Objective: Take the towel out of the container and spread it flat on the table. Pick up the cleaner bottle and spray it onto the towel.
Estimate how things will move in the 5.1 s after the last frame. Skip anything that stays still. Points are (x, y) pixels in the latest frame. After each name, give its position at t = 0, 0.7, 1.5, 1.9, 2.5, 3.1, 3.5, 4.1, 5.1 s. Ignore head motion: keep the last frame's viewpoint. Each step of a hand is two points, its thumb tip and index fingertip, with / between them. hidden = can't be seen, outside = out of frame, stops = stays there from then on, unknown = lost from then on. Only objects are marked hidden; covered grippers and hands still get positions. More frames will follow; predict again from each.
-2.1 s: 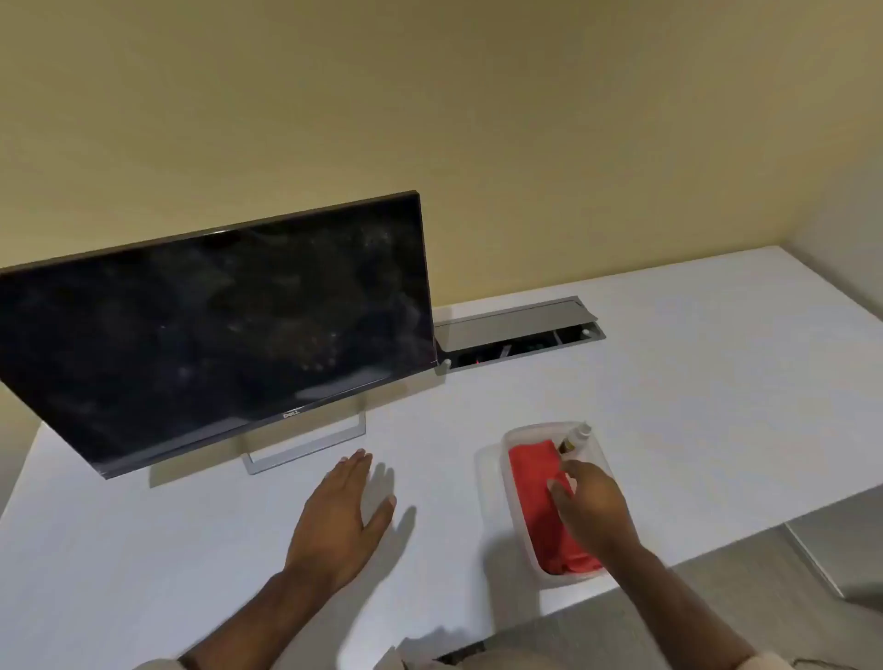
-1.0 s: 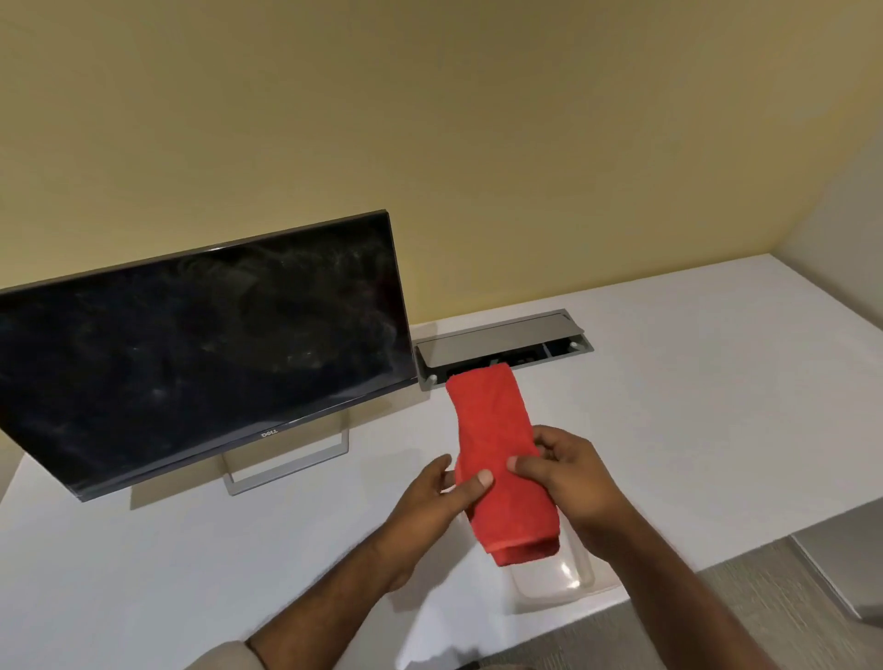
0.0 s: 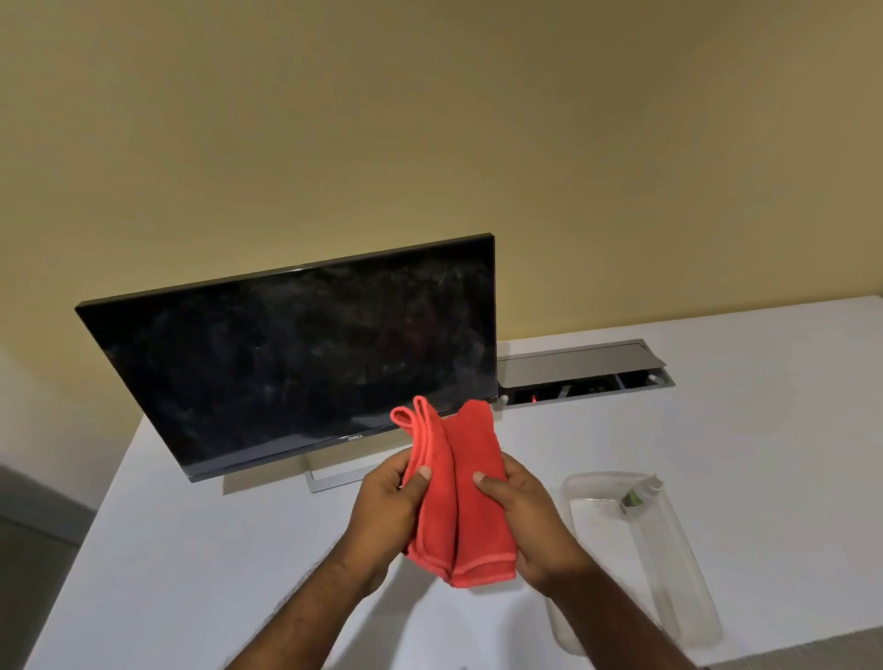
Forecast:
red towel: (455, 495) (410, 499) (389, 544) (394, 558) (387, 585) (400, 593) (398, 603) stops
small cleaner spray bottle: (640, 495) (640, 495) (640, 495) (640, 495) (640, 495) (640, 495) (640, 495) (638, 497) (529, 466)
left hand: (426, 466)/(441, 453) (417, 475)/(433, 468) (407, 515)/(418, 499) (330, 547)/(346, 524) (298, 624)/(283, 589) (345, 636)/(328, 567) (346, 634)/(328, 565) (345, 635)/(327, 566) (359, 597)/(346, 547)
right hand: (473, 471)/(464, 448) (433, 453)/(418, 449) (419, 507)/(403, 485) (481, 516)/(467, 496) (499, 562)/(495, 522) (474, 609)/(481, 543) (518, 514)/(519, 492) (652, 489)/(659, 479) (560, 448)/(561, 431)

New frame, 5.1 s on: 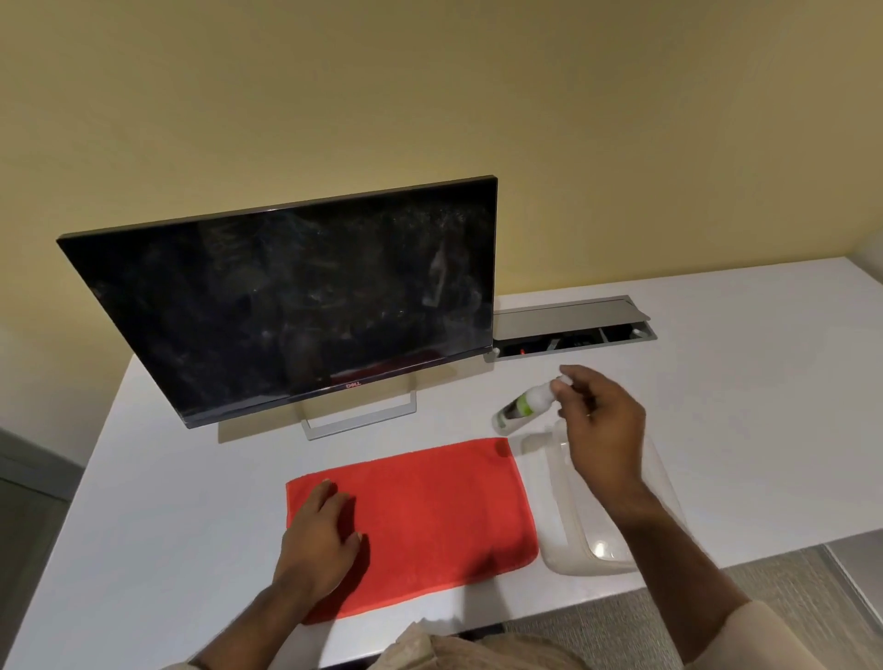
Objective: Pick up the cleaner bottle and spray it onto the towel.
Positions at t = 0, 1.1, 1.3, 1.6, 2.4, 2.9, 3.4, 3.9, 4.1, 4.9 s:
small cleaner spray bottle: (528, 405) (423, 451) (422, 447) (428, 447) (495, 489) (492, 529) (499, 509) (474, 545) (480, 559) (483, 479)
left hand: (363, 531)/(347, 487) (439, 468)/(443, 435) (442, 477)/(443, 435) (438, 491)/(423, 464) (346, 582)/(316, 497) (348, 583)/(314, 498) (348, 583)/(315, 499) (349, 583)/(315, 498) (349, 583)/(315, 498) (360, 542)/(318, 493)
right hand: (561, 385)/(561, 369) (419, 452)/(431, 392) (423, 446)/(435, 393) (426, 444)/(443, 390) (487, 506)/(496, 446) (479, 544)/(480, 491) (494, 520)/(489, 469) (469, 555)/(455, 508) (477, 572)/(461, 520) (480, 488)/(481, 439)

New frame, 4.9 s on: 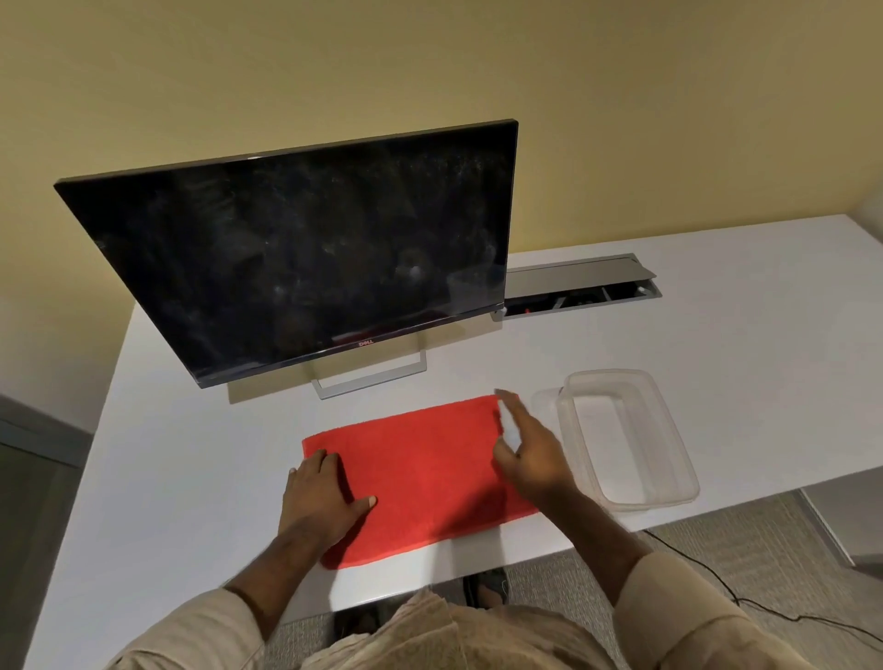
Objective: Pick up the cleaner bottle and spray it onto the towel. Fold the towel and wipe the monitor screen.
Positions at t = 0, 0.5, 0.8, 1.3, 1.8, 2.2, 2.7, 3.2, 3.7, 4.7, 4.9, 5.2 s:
small cleaner spray bottle: (509, 427) (529, 463) (542, 471) (509, 443) (534, 370) (534, 333) (541, 333) stops
left hand: (380, 493)/(334, 449) (380, 494)/(337, 433) (381, 499)/(337, 435) (379, 501)/(336, 433) (377, 501)/(334, 432) (376, 500)/(332, 434) (373, 500)/(332, 432) (375, 498)/(333, 431) (376, 499)/(333, 433) (377, 472)/(392, 430) (378, 470)/(393, 431) (395, 454)/(391, 431)
right hand: (499, 439)/(498, 392) (517, 477)/(516, 430) (526, 480)/(527, 440) (501, 460)/(493, 417) (522, 362)/(528, 349) (525, 330)/(533, 320) (530, 339)/(538, 325) (524, 331)/(559, 300) (549, 314)/(558, 306) (432, 518)/(436, 539) (430, 521)/(435, 535) (427, 519)/(432, 530)

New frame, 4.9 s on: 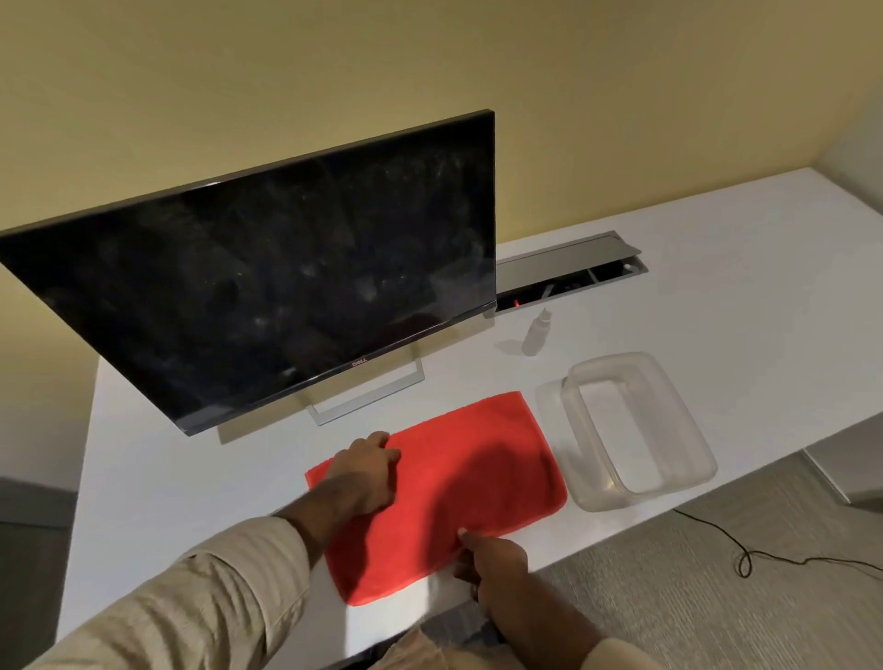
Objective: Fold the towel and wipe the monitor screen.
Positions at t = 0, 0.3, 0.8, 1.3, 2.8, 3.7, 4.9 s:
red towel: (436, 493) (439, 492) (440, 495) (438, 470) (417, 420) (387, 432) (427, 355)
left hand: (390, 493)/(399, 449) (405, 474)/(398, 449) (429, 476)/(423, 460) (429, 452)/(443, 434) (335, 406)/(334, 407) (359, 409)/(376, 400) (396, 448)/(419, 416)
right hand: (451, 539)/(459, 552) (449, 537)/(455, 548) (463, 533)/(463, 553) (465, 470)/(439, 483) (472, 379)/(487, 383) (428, 374)/(420, 411) (466, 314)/(416, 334)

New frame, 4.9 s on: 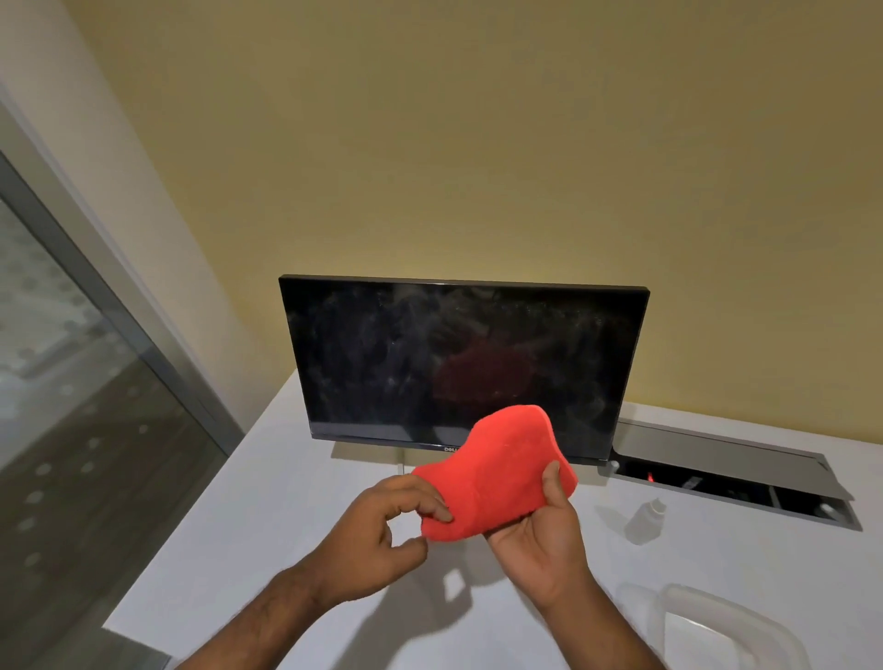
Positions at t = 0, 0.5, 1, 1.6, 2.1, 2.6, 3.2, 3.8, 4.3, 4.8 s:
red towel: (497, 474) (489, 401) (415, 326) (363, 354) (342, 351) (351, 335) (351, 395) (353, 439) (345, 405) (370, 448)
left hand: (418, 538)/(449, 522) (282, 364)/(295, 319) (271, 320)/(292, 266) (259, 330)/(292, 270) (270, 312)/(294, 271) (296, 283)/(328, 279) (289, 296)/(326, 272) (286, 301)/(323, 272) (305, 300)/(321, 277) (314, 298)/(323, 272)
right hand: (546, 456)/(494, 450) (515, 387)/(498, 379) (405, 328)/(414, 315) (339, 412)/(330, 360) (321, 401)/(301, 354) (320, 376)/(319, 349) (342, 441)/(328, 394) (347, 490)/(327, 437) (326, 446)/(317, 418) (359, 499)/(353, 462)

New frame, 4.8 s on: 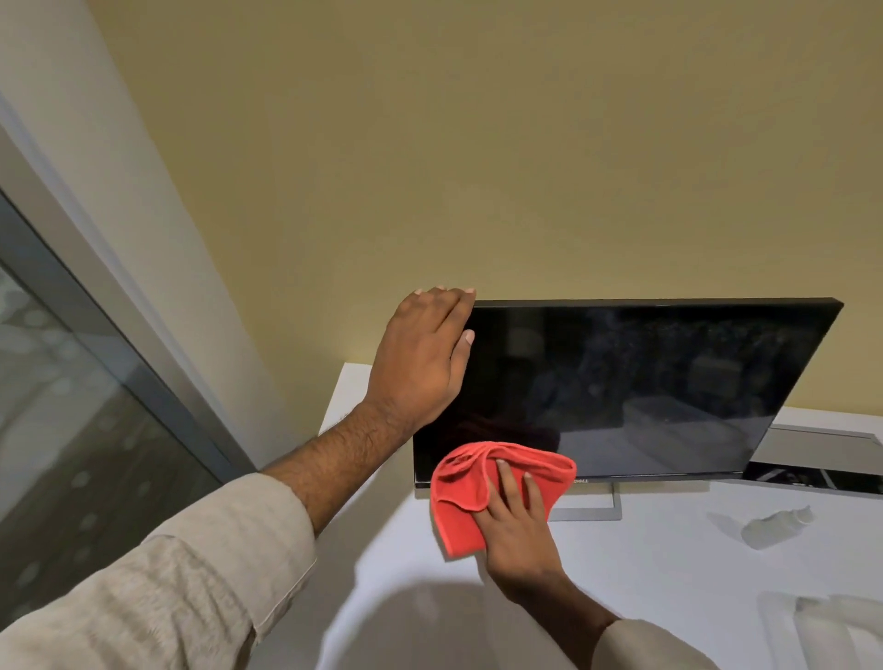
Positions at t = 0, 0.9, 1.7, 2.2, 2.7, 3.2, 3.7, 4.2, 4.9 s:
red towel: (490, 490) (447, 496) (452, 495) (493, 502) (518, 497) (480, 493) (516, 520) (497, 471) (571, 400)
left hand: (461, 330)/(462, 293) (480, 331)/(464, 294) (479, 328)/(465, 298) (471, 330)/(464, 300) (469, 335)/(468, 301) (464, 345)/(469, 303) (469, 338)/(479, 294) (465, 347)/(482, 298) (465, 354)/(479, 296)
right hand: (496, 555)/(470, 509) (456, 527)/(442, 506) (455, 517)/(446, 498) (497, 535)/(480, 490) (519, 527)/(499, 485) (465, 505)/(463, 466) (538, 500)/(531, 480) (502, 468)/(512, 445) (544, 380)/(562, 356)

